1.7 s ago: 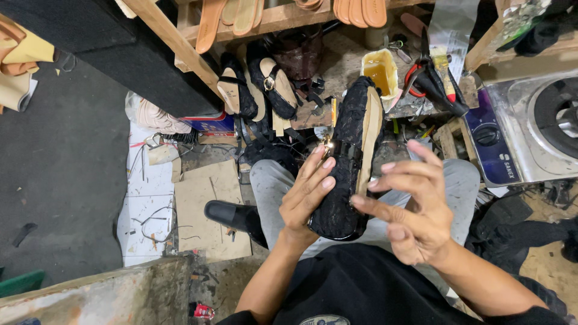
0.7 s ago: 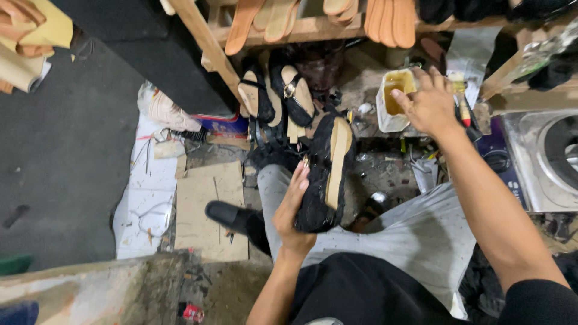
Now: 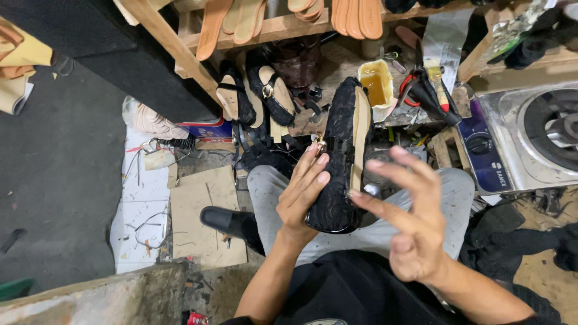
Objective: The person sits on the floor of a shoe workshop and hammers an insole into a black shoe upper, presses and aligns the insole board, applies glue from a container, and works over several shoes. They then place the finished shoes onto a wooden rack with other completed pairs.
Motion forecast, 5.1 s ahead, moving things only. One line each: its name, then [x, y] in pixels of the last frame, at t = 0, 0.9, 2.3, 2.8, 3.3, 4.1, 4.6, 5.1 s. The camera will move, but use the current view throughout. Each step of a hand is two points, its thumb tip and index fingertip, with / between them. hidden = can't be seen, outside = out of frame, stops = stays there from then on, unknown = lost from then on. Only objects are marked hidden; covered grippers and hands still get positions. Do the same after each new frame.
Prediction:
black wedge sandal with tan insole board: [343, 157] [346, 165] [349, 175] [348, 178] [349, 188] [347, 195] [352, 202] [353, 202]
left hand: [340, 190]/[328, 172] [345, 199]/[329, 177] [343, 201]/[331, 174] [344, 201]/[332, 170] [345, 209]/[334, 173] [343, 213]/[333, 174] [348, 224]/[337, 175] [349, 231]/[337, 177]
right hand: [390, 232]/[354, 183] [390, 236]/[355, 197] [379, 242]/[349, 201] [385, 246]/[344, 208] [374, 245]/[347, 206] [382, 250]/[344, 204] [374, 253]/[347, 208] [390, 247]/[346, 198]

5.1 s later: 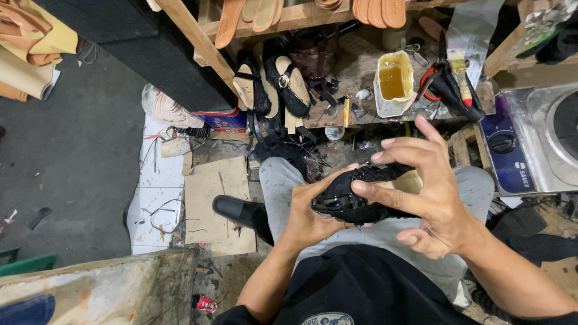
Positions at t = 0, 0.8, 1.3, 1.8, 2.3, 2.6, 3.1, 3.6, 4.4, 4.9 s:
black wedge sandal with tan insole board: [368, 191] [368, 191] [370, 194] [335, 164] [311, 176] [318, 177] [343, 179] [339, 180] [337, 182] [339, 185]
left hand: [362, 221]/[352, 165] [364, 223]/[355, 165] [365, 223]/[356, 164] [284, 162]/[289, 141] [275, 158]/[314, 145] [286, 157]/[317, 141] [321, 169]/[328, 139] [316, 169]/[324, 142] [318, 167]/[324, 141] [317, 160]/[327, 142]
right hand: [405, 235]/[361, 185] [393, 230]/[360, 183] [387, 238]/[362, 197] [478, 104]/[447, 88] [373, 95]/[395, 80] [397, 81]/[403, 98] [364, 199]/[370, 123] [365, 194]/[364, 133] [341, 198]/[348, 142] [354, 179]/[352, 134]

